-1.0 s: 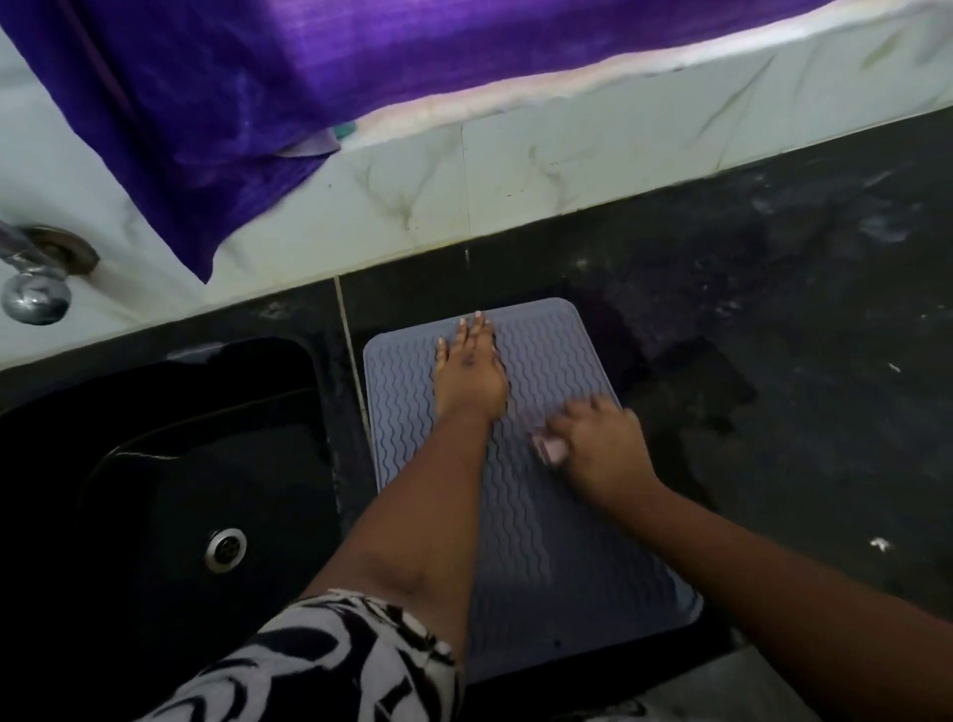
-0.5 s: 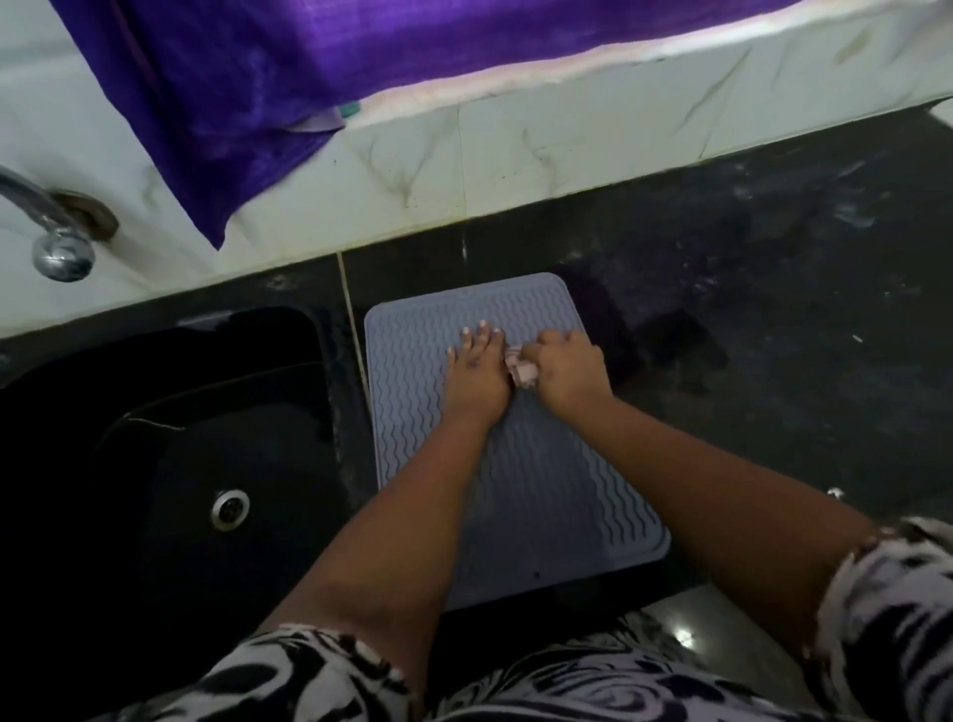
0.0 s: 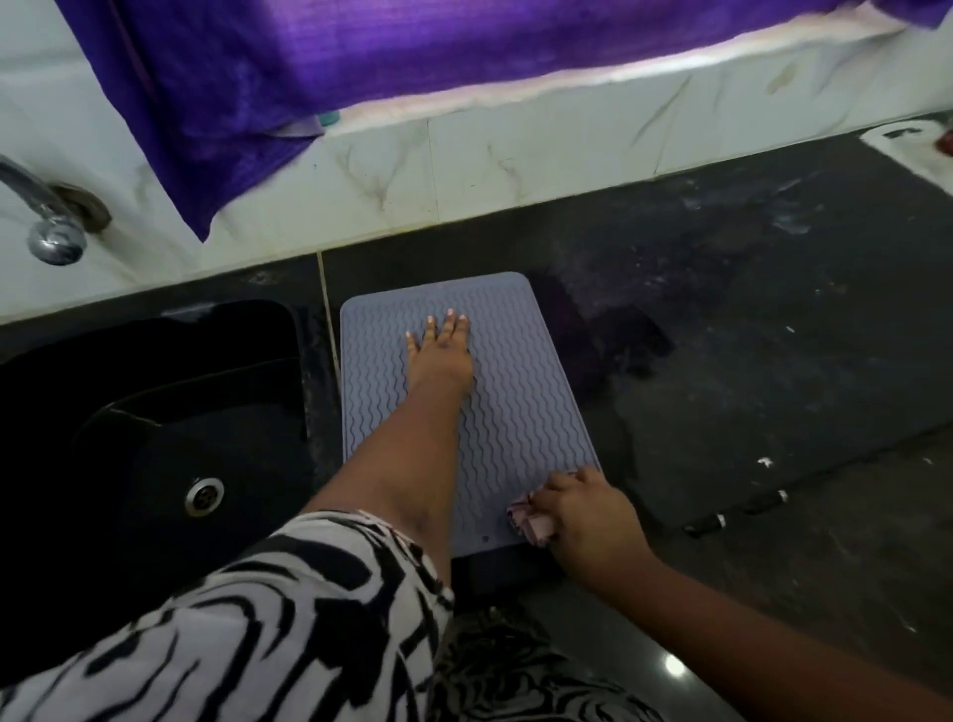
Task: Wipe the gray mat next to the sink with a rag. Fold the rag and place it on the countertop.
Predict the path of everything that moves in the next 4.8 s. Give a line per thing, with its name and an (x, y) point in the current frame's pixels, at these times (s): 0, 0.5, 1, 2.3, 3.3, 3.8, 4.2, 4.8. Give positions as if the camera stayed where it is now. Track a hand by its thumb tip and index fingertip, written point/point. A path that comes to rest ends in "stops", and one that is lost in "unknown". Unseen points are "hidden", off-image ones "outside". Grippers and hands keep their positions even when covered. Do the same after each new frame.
pink checkered rag: (535, 520) (594, 415) (504, 278) (552, 424) (667, 439) (637, 362) (632, 331) (639, 337)
left hand: (462, 357)/(458, 308) (476, 376)/(455, 335) (490, 307)/(485, 279) (493, 338)/(487, 310) (656, 482)/(650, 448) (647, 352)/(639, 321) (618, 354)/(638, 324) (536, 427)/(517, 378)
right hand: (543, 527)/(529, 504) (556, 411)/(565, 406) (507, 276)/(502, 271) (560, 439)/(548, 411) (671, 456)/(669, 421) (648, 354)/(641, 335) (651, 345)/(630, 307) (571, 419)/(557, 384)

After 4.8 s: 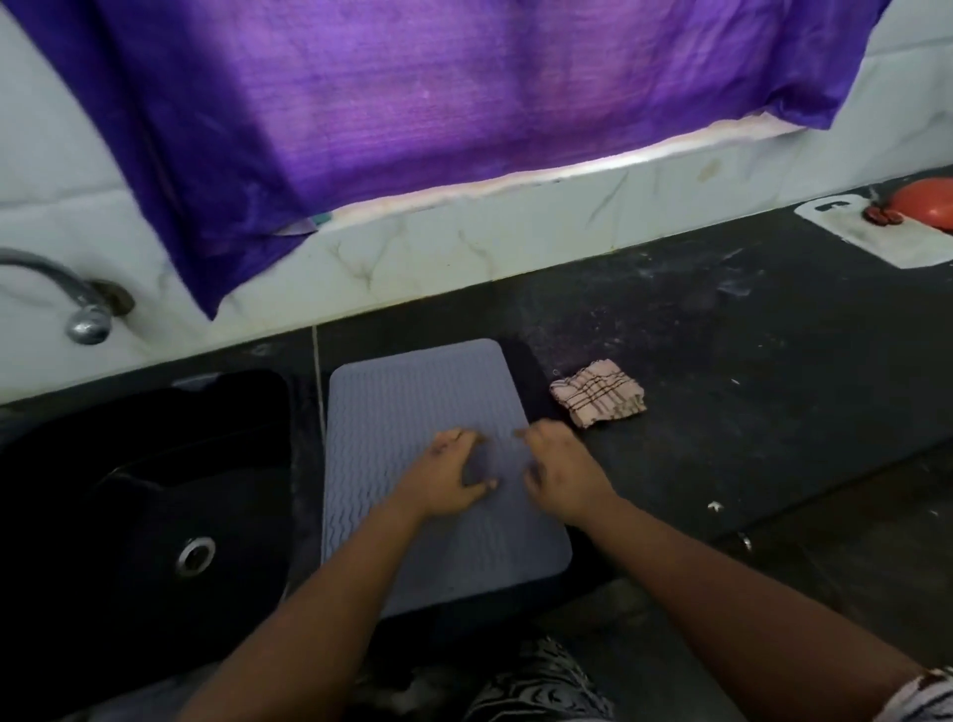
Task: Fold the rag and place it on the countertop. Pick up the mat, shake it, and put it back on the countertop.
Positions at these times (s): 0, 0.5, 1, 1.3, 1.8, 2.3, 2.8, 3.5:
gray ribbed silicone mat: (435, 464) (437, 458) (425, 432) (427, 417) (354, 168) (397, 380) (434, 436) (438, 444)
left hand: (497, 476)/(482, 431) (385, 619)/(396, 539) (363, 535)/(367, 508) (311, 458)/(303, 458) (215, 53)/(225, 37) (319, 458)/(325, 444) (345, 618)/(349, 585) (359, 594)/(363, 552)
right hand: (527, 467)/(517, 436) (513, 569)/(482, 537) (496, 491)/(483, 465) (471, 379)/(470, 372) (408, 65)/(398, 65) (475, 406)/(471, 407) (524, 521)/(510, 506) (549, 538)/(537, 530)

